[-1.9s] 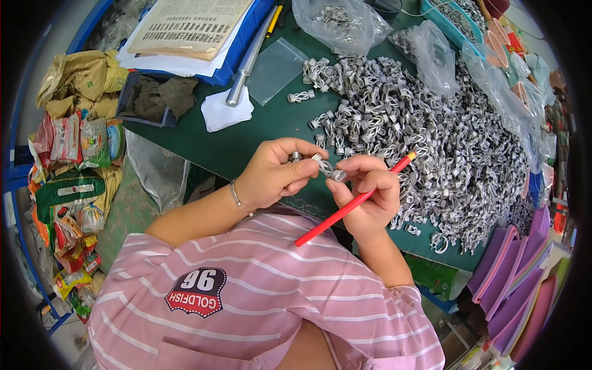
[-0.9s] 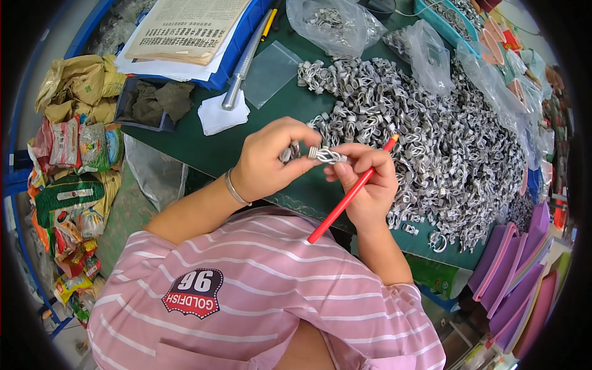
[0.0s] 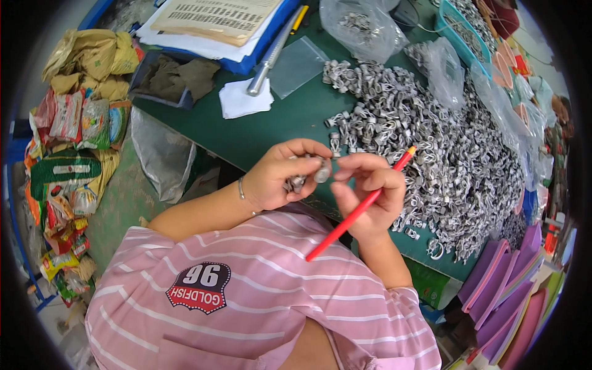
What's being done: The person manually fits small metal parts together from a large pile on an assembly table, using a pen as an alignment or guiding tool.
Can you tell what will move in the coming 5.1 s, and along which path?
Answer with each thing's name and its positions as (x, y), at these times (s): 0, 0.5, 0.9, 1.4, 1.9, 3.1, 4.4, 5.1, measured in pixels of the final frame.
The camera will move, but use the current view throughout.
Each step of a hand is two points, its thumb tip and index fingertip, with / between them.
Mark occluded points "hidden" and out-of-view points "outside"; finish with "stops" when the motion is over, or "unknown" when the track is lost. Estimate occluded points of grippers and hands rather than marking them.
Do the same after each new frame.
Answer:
red pencil: (363, 204) (345, 168) (366, 192) (373, 203) (353, 189) (362, 184) (392, 134) (402, 153)
silver looped metal part: hidden hidden (328, 160) (350, 166) (304, 159) stops
silver looped metal part: hidden hidden hidden hidden hidden (331, 162) (342, 163) (346, 163)
left hand: (307, 157)/(319, 154) (163, 143)/(162, 148) (284, 162)/(288, 144) (328, 163)/(337, 158) (307, 137)/(321, 145) (330, 169)/(335, 154) (327, 169)/(334, 154) (332, 179)/(337, 160)
right hand: (338, 179)/(369, 180) (340, 161)/(345, 157) (347, 164)/(363, 169) (354, 179)/(385, 183) (333, 164)/(353, 167) (342, 165)/(361, 165) (381, 132)/(398, 127) (398, 145)/(405, 142)

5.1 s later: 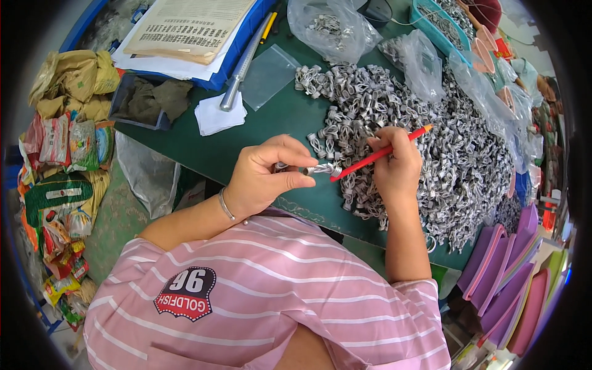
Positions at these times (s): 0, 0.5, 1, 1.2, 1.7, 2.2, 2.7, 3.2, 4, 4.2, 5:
red pencil: (381, 153) (376, 192) (364, 199) (363, 205) (368, 149) (359, 168) (353, 193) (351, 208) (346, 188) (351, 190) (360, 199)
silver looped metal part: (322, 170) (305, 165) (308, 161) (306, 163) hidden hidden hidden hidden hidden hidden hidden
silver looped metal part: hidden (352, 159) (338, 168) (337, 173) (289, 143) (300, 155) (298, 164) (294, 162) (286, 157) (289, 161) (291, 175)
left hand: (310, 187)/(312, 168) (301, 144)/(303, 149) (326, 177)/(330, 158) (323, 176)/(329, 160) (306, 146)/(309, 148) (321, 161)/(323, 152) (319, 170)/(322, 156) (309, 160)/(320, 155) (312, 164)/(317, 155) (316, 171)/(319, 160) (318, 182)/(320, 168)
right hand: (377, 144)/(383, 142) (366, 162)/(382, 168) (343, 181)/(369, 186) (340, 186)/(370, 191) (365, 144)/(374, 139) (354, 161)/(362, 157) (341, 170)/(356, 173) (331, 181)/(357, 184) (333, 167)/(348, 168) (336, 172)/(356, 172) (346, 177)/(367, 181)

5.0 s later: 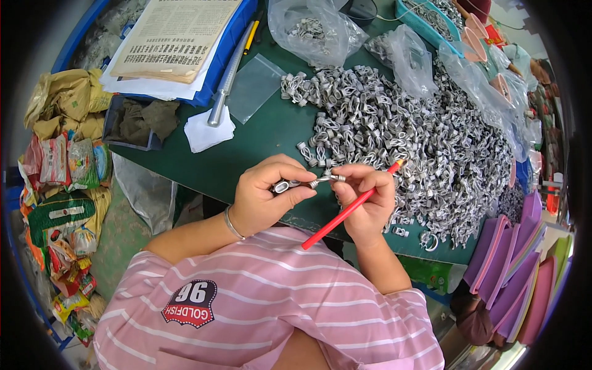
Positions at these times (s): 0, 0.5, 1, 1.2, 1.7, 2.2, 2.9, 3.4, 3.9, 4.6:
red pencil: (353, 205) (349, 209) (351, 152) (349, 146) (328, 194) (348, 209) (333, 150) (335, 182) (346, 198) (316, 195)
silver looped metal part: (281, 187) (286, 175) hidden hidden hidden hidden hidden hidden hidden hidden
silver looped metal part: hidden hidden hidden hidden (300, 175) (322, 182) (268, 165) (282, 165) (281, 168) (267, 185)
silver looped metal part: hidden hidden hidden hidden hidden hidden hidden (307, 166) (318, 170) (278, 168)
left hand: (309, 192)/(310, 178) (306, 174)/(317, 169) (131, 167)/(136, 168) (141, 195)/(143, 197) (289, 187)/(294, 164) (301, 181)/(309, 171) (290, 169)/(289, 161) (302, 171)/(304, 158) (303, 173)/(310, 159) (277, 153)/(287, 147)
right hand: (337, 184)/(359, 187) (329, 190)/(350, 197) (354, 151)/(354, 142) (351, 147)/(353, 137) (306, 186)/(329, 184) (323, 198)/(360, 193) (334, 148)/(331, 142) (325, 169)/(335, 166) (323, 182)/(351, 178) (298, 180)/(314, 184)

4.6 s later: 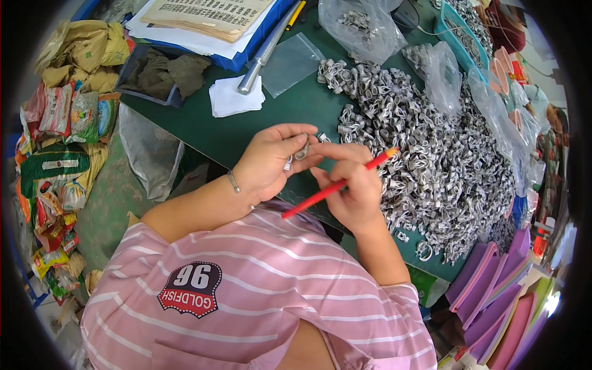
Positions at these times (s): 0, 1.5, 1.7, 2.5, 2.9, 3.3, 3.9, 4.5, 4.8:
red pencil: (339, 184) (536, 200) (474, 178) (376, 207) (381, 228) (364, 201) (369, 211) (364, 205) (372, 208)
silver looped metal part: (288, 166) hidden hidden (322, 163) (316, 188) hidden hidden hidden hidden
silver looped metal part: hidden hidden hidden (358, 174) (346, 176) (320, 165) (316, 169) (305, 173) (305, 173)
left hand: (306, 135)/(315, 131) (324, 158)/(324, 156) (337, 163)/(338, 152) (344, 184)/(354, 167) (338, 167)/(349, 166) (341, 177)/(342, 164) (341, 183)/(343, 171) (337, 187)/(345, 166) (335, 192)/(346, 173)
right hand: (322, 166)/(340, 173) (534, 197)/(534, 203) (480, 161)/(485, 167) (362, 189)/(386, 192) (371, 196)/(392, 208) (354, 194)/(366, 194) (353, 181)/(373, 197) (352, 178)/(361, 175) (353, 187)/(372, 183)

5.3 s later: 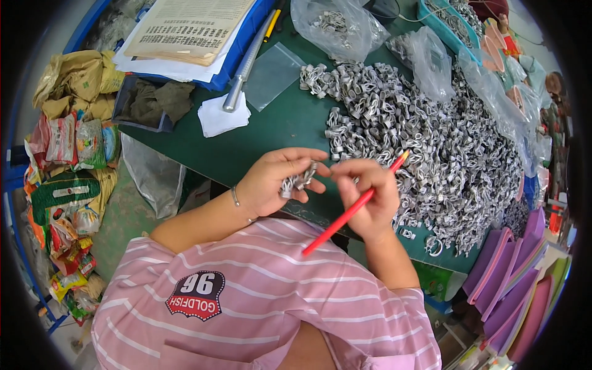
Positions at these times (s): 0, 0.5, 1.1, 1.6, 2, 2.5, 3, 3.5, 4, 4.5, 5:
red pencil: (356, 204) (348, 161) (354, 195) (319, 163) (353, 176) (542, 171) (362, 191) (344, 180) (363, 201) (369, 204) (351, 213)
silver looped metal part: (306, 175) (286, 155) (289, 158) (207, 169) (270, 183) (267, 149) (271, 151) (276, 152) (280, 156) (270, 176) (262, 194)
silver looped metal part: hidden (321, 148) (327, 162) hidden hidden hidden hidden hidden hidden hidden hidden
silver looped metal part: hidden (297, 111) (297, 111) (297, 111) (297, 111) (297, 111) (297, 111) (318, 144) (326, 168) (334, 190) (279, 178)
left hand: (306, 158)/(322, 157) (306, 153)/(309, 146) (317, 169)/(321, 153) (206, 140)/(218, 136) (285, 151)/(301, 157) (292, 150)/(291, 144) (300, 124)/(291, 109) (303, 146)/(300, 138) (314, 171)/(312, 150) (320, 192)/(327, 179) (270, 165)/(284, 163)
right hand: (339, 177)/(360, 182) (334, 141)/(353, 142) (333, 178)/(361, 178) (302, 151)/(320, 153) (346, 166)/(351, 165) (538, 169)/(537, 169) (354, 164)/(365, 165) (344, 147)/(343, 144) (339, 179)/(351, 172) (345, 196)/(367, 177) (328, 193)/(359, 188)

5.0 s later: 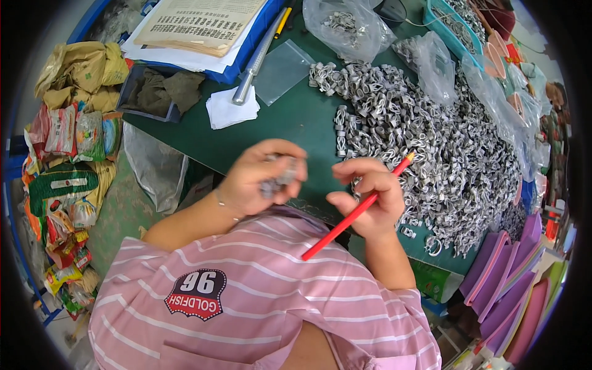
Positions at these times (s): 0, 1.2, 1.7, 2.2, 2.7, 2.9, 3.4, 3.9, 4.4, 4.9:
red pencil: (359, 208) (368, 195) (363, 200) (350, 149) (347, 172) (362, 164) (369, 194) (357, 195) (335, 164) (348, 183)
silver looped metal part: hidden (346, 169) (343, 172) (288, 165) (305, 154) hidden hidden hidden hidden hidden
silver looped metal part: hidden hidden hidden hidden (328, 157) (329, 151) (340, 170) (334, 165) (284, 147) (289, 152)
left hand: (279, 158)/(293, 157) (331, 175)/(339, 162) (326, 165)/(337, 157) (308, 145)/(307, 142) (326, 160)/(327, 147) (321, 145)/(317, 145) (333, 181)/(342, 163) (320, 161)/(332, 153) (305, 148)/(303, 148) (314, 165)/(311, 153)
right hand: (337, 188)/(367, 183) (358, 174)/(374, 173) (342, 184)/(377, 183) (350, 147)/(356, 143) (336, 163)/(352, 161) (357, 150)/(365, 153) (347, 172)/(364, 168) (337, 176)/(365, 179) (334, 159)/(339, 157) (335, 170)/(352, 171)

